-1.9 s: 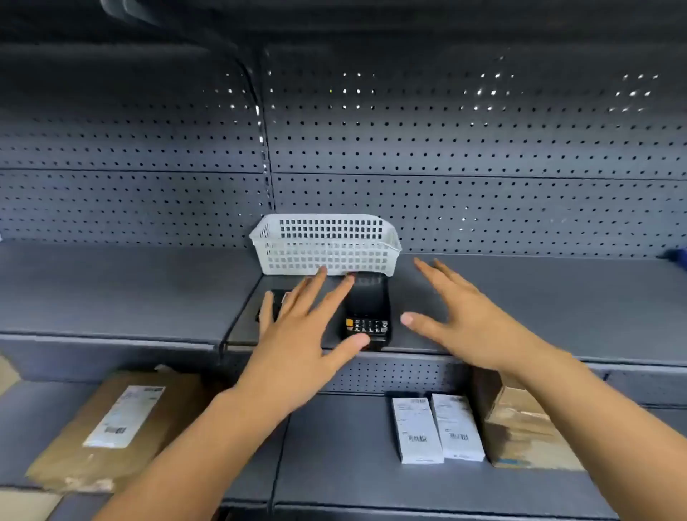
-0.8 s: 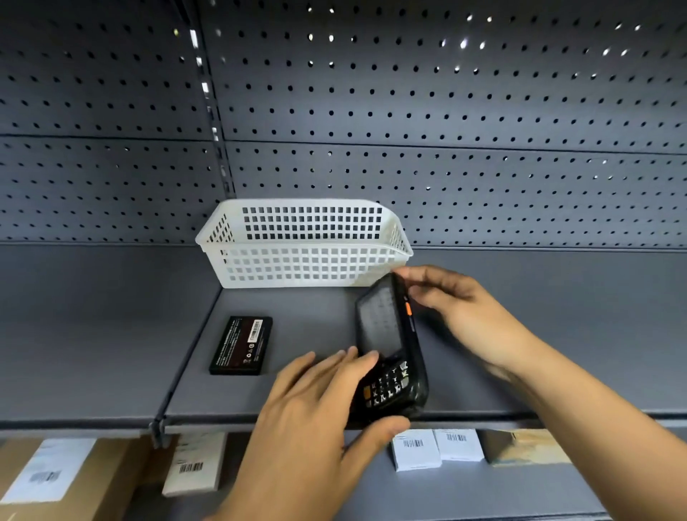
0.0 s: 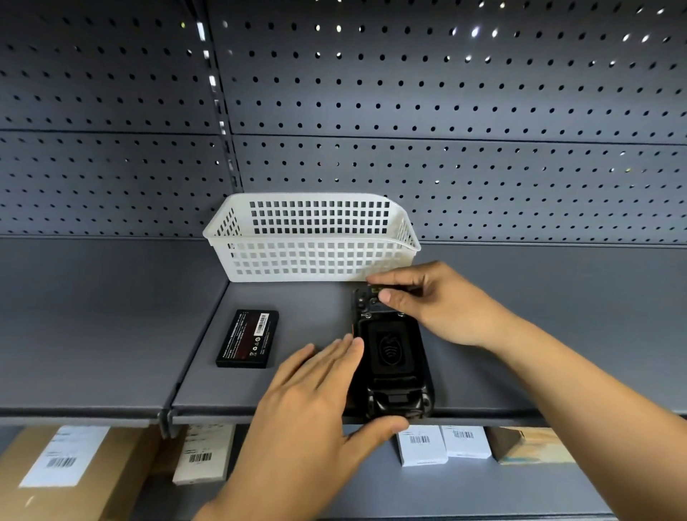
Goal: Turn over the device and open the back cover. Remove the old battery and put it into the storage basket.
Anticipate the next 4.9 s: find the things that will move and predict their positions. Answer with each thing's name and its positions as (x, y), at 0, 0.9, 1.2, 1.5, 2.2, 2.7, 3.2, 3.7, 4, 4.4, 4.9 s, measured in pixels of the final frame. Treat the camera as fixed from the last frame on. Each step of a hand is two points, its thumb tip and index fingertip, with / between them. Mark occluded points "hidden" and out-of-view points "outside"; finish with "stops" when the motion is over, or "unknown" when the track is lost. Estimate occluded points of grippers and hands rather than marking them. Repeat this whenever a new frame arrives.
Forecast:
black back cover: (392, 350) (390, 354) (390, 354) (390, 354) (390, 354) (390, 354) (390, 354) (392, 347) (393, 348) (474, 317) (512, 366)
left hand: (407, 411)/(364, 350) (374, 313)/(377, 285) (367, 319)/(371, 310) (363, 319)/(369, 313) (366, 311)/(365, 307) (367, 309)/(364, 307) (417, 444)/(401, 353) (411, 435)/(400, 345) (409, 426)/(393, 342) (467, 375)/(458, 326) (505, 433)/(490, 393)
right hand: (381, 297)/(365, 282) (413, 323)/(396, 293) (412, 317)/(400, 297) (408, 316)/(398, 295) (403, 307)/(404, 302) (404, 306)/(402, 302) (393, 328)/(380, 309) (392, 318)/(385, 308) (412, 337)/(401, 305) (502, 306)/(485, 276) (534, 352)/(524, 330)

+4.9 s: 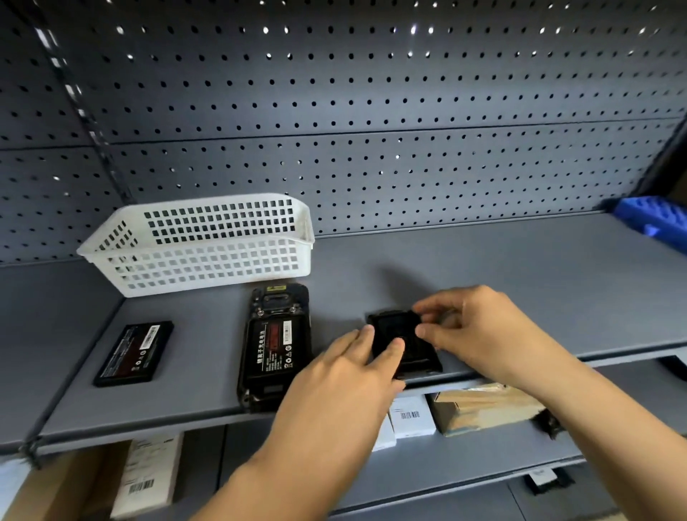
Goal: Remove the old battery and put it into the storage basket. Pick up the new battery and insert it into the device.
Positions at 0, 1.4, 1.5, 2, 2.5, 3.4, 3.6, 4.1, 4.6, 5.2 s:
black back cover: (404, 343) hidden hidden (387, 331) stops
black battery with red label: (274, 345) (278, 346) (277, 346) (269, 335) (239, 270) (236, 265) (230, 264) stops
black battery with red label: (134, 352) (134, 352) (134, 352) (134, 352) (134, 352) (134, 352) (134, 352) (134, 352) (120, 336) (86, 324)
left hand: (388, 406)/(382, 370) (245, 385)/(263, 333) (244, 384)/(260, 331) (248, 364)/(256, 322) (213, 312)/(206, 264) (204, 237)/(211, 245) (204, 235)/(208, 246) (92, 376)/(105, 323) (103, 373)/(99, 344) (56, 356)/(42, 337)
right hand: (415, 326)/(409, 307) (280, 374)/(274, 335) (280, 372)/(274, 339) (280, 363)/(271, 328) (250, 292)/(241, 261) (234, 239)/(255, 245) (236, 243)/(248, 248) (128, 343)/(151, 311) (119, 350)/(127, 310) (83, 321)/(87, 292)

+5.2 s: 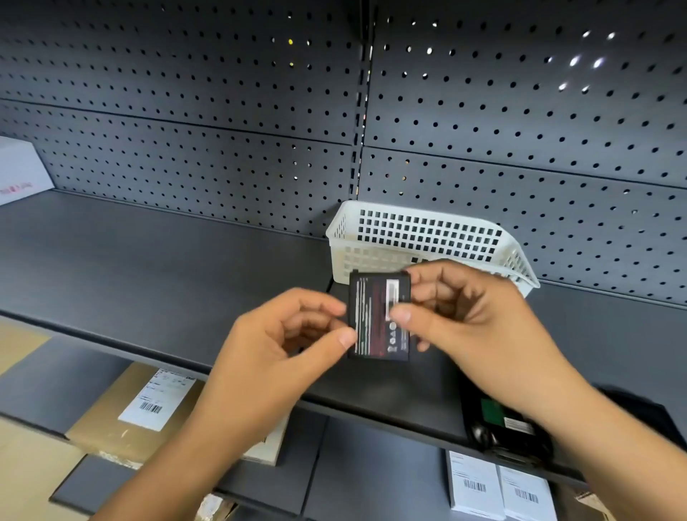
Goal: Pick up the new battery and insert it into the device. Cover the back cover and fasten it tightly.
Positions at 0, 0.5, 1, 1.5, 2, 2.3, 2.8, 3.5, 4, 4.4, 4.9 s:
black back cover: (642, 415) (642, 415) (642, 415) (642, 415) (642, 415) (642, 415) (642, 415) (679, 447) outside (647, 375) (513, 371)
black battery with red label: (380, 315) (400, 323) (535, 386) (531, 395) (517, 387) (514, 389) (532, 398) (532, 398) (532, 398) (532, 398) hidden
left hand: (356, 335)/(346, 314) (366, 314)/(370, 308) (520, 429)/(501, 368) (513, 427)/(502, 379) (494, 420)/(502, 383) (497, 417)/(499, 386) (573, 398)/(564, 363) outside outside (639, 392)/(636, 356) (491, 383)/(506, 353)
right hand: (394, 314)/(391, 286) (410, 302)/(409, 289) (530, 442)/(530, 354) (540, 439)/(529, 382) (530, 426)/(516, 375) (528, 424)/(511, 385) (603, 394)/(581, 351) (669, 429)/(671, 402) outside outside/(612, 371) (536, 383)/(535, 380)

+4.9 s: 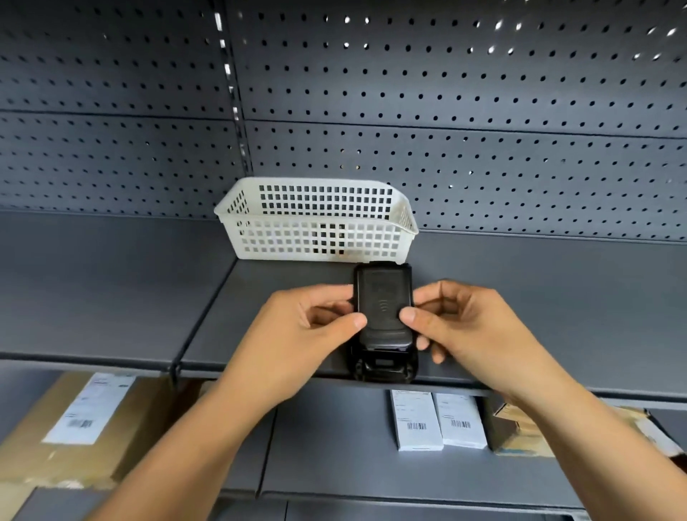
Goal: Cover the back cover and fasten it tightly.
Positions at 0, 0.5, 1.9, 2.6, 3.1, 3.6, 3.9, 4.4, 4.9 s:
black back cover: (383, 306) (384, 313) (381, 325) stops
left hand: (361, 319)/(371, 290) (362, 327)/(366, 297) (366, 311)/(366, 314) (367, 300)/(373, 287) (368, 297)/(368, 288) (364, 304)/(365, 290) (366, 311)/(383, 289) (346, 330)/(384, 305) (347, 354)/(379, 333)
right hand: (400, 312)/(403, 310) (400, 325)/(409, 321) (399, 316)/(398, 304) (393, 306)/(393, 291) (394, 304)/(397, 295) (398, 309)/(399, 294) (405, 311)/(385, 297) (427, 329)/(387, 307) (436, 359)/(392, 341)

